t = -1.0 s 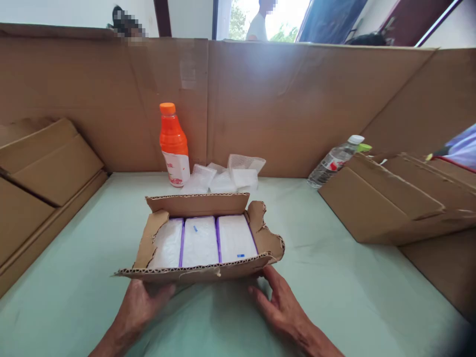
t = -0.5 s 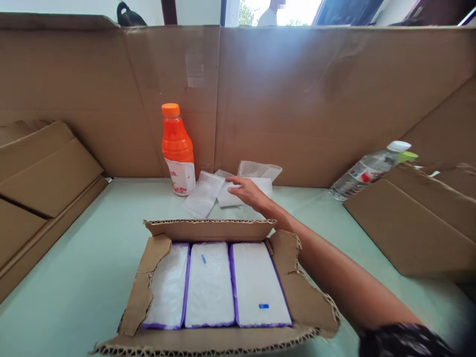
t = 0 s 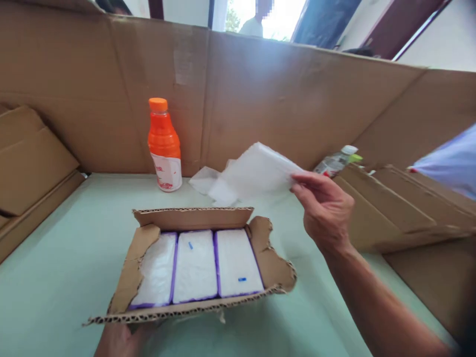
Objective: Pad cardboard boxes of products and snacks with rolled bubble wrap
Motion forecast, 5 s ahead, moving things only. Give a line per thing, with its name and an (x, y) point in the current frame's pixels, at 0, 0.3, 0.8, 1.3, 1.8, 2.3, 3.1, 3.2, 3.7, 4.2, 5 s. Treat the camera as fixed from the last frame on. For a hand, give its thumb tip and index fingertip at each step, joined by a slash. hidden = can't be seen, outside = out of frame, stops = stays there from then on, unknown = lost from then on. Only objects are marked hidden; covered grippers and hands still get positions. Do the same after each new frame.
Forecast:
cardboard box of purple-edged white packs: (199, 273) (178, 269) (202, 268) (208, 243) (209, 238) (220, 241) (230, 222) stops
folded bubble wrap sheet: (257, 174) (292, 253) (298, 270) (298, 270) (257, 327) (237, 344) (237, 341) (237, 344) outside outside outside
left hand: (152, 301)/(149, 299) (150, 303)/(145, 299) (161, 300)/(148, 287) (174, 285)/(163, 268) (183, 273)/(166, 257) (180, 266)/(174, 248) outside outside/(212, 350) outside/(133, 345) (118, 349)/(117, 307) (193, 189)/(185, 174)
right hand: (293, 184)/(293, 176) (316, 299)/(300, 294) (273, 290)/(258, 273) (285, 289)/(277, 266) outside (262, 276)/(258, 251) (265, 308)/(266, 301) (267, 307)/(268, 305) outside (266, 316)/(265, 293) (255, 260)/(260, 234)

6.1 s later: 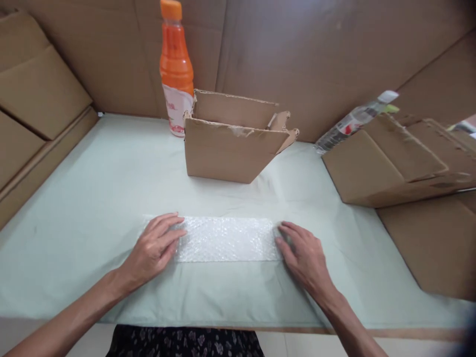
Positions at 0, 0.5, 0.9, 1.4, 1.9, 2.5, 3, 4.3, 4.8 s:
folded bubble wrap sheet: (225, 240) (241, 235) (203, 234) (204, 232) (203, 232) (212, 230) (216, 210) (238, 117) (239, 127)
left hand: (172, 237)/(186, 233) (187, 248)/(198, 243) (197, 228)/(195, 210) (177, 221)/(183, 207) (172, 222)/(168, 221) (181, 224)/(174, 207) (177, 201)/(169, 192) (192, 80)/(194, 87) (214, 151)/(203, 131)
right hand: (275, 236)/(273, 225) (289, 231)/(296, 218) (219, 251)/(215, 222) (224, 234)/(217, 224) (235, 226)/(240, 226) (244, 226)/(245, 204) (261, 209)/(251, 210) (302, 109)/(293, 123) (263, 162)/(275, 141)

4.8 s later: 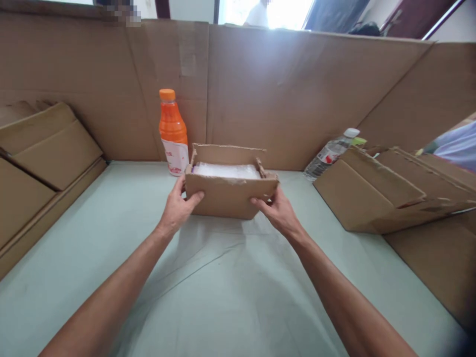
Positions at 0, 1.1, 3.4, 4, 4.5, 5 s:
cardboard box of purple-edged white packs: (227, 186) (475, 320) (440, 271) stops
cardboard box with white product carton: (51, 147) hidden (157, 247) (192, 188) stops
folded bubble wrap sheet: (225, 172) outside hidden hidden hidden hidden
long bubble wrap strip: hidden (242, 172) (242, 172) (248, 173) (264, 198) (281, 215)
left hand: (205, 194)/(194, 176) (382, 265)/(352, 231) unknown
right hand: (251, 200)/(260, 179) outside (219, 295)/(221, 257) (239, 205)/(231, 198) (279, 203)/(274, 202) (226, 200)/(226, 187)

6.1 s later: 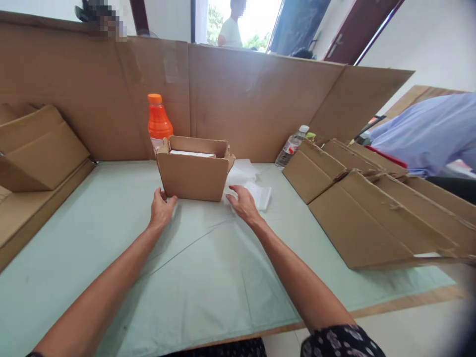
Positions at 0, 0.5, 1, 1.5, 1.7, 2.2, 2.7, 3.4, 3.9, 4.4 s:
cardboard box with white product carton: (195, 171) (195, 171) (195, 171) (195, 171) (195, 171) (192, 159) stops
long bubble wrap strip: (258, 195) (248, 204) (212, 286) (191, 278) (191, 265) (191, 265) (190, 270) (186, 254) (187, 250) (192, 247)
left hand: (175, 194)/(166, 185) (194, 254)/(189, 238) (205, 255)/(197, 236) (177, 234)/(182, 219) (164, 203)/(161, 186) (165, 187)/(158, 172) (184, 280)/(194, 272) (158, 276)/(167, 254) (173, 294)/(174, 264) (172, 272)/(176, 257)
right hand: (226, 195)/(226, 187) (265, 214)/(261, 215) outside (234, 324)/(227, 311) (232, 220)/(231, 210) (215, 180)/(217, 173) (199, 217)/(193, 210) (198, 280)/(193, 263) (203, 296)/(194, 281) (199, 281)/(194, 271)

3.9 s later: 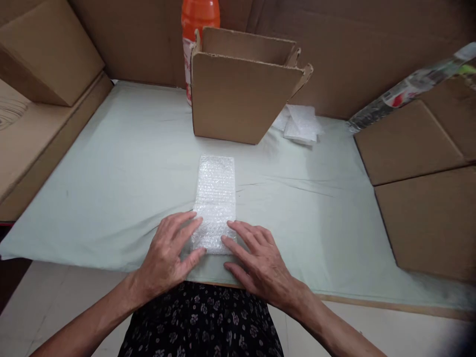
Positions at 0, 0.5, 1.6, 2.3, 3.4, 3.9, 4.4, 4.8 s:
cardboard box with white product carton: (242, 91) (242, 91) (242, 91) (242, 91) (248, 166) (246, 161) (285, 174) (305, 181)
long bubble wrap strip: (216, 205) (220, 204) (214, 231) (241, 216) (324, 190) (284, 175) (319, 181) (347, 186)
left hand: (201, 245)/(206, 220) (201, 224)/(207, 212) (216, 229)/(211, 209) (222, 143)/(227, 114) (198, 194)/(214, 189) (202, 198)/(221, 194) unknown
right hand: (231, 254)/(224, 239) (229, 240)/(225, 230) (232, 232)/(227, 221) (252, 213)/(243, 204) (326, 132)/(368, 145) (291, 159)/(289, 164) (311, 204)/(312, 180) (332, 221)/(331, 206)

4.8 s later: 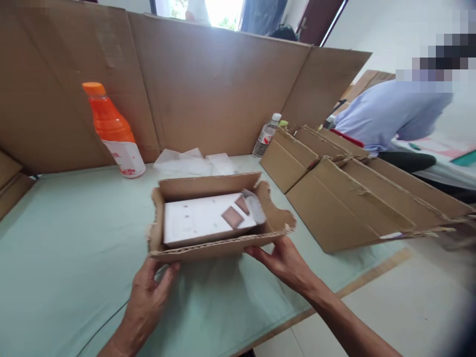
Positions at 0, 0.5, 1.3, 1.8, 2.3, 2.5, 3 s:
cardboard box with white product carton: (214, 220) (280, 192) (275, 160) (266, 158) stops
long bubble wrap strip: (254, 207) (306, 198) hidden hidden hidden hidden hidden
small bubble wrap piece: (221, 164) (221, 164) (221, 164) (221, 164) (201, 131) (172, 147) (163, 169)
left hand: (175, 260)/(172, 250) (242, 198)/(235, 183) (266, 192)/(260, 183) (223, 287)/(231, 270) (199, 287)/(202, 282) (197, 288)/(202, 282) (201, 290)/(198, 285)
right hand: (244, 244)/(244, 230) (282, 238)/(292, 219) (265, 202)/(267, 191) (235, 192)/(228, 190) (208, 142)/(205, 139) (182, 144)/(181, 143) (166, 200)/(163, 194)

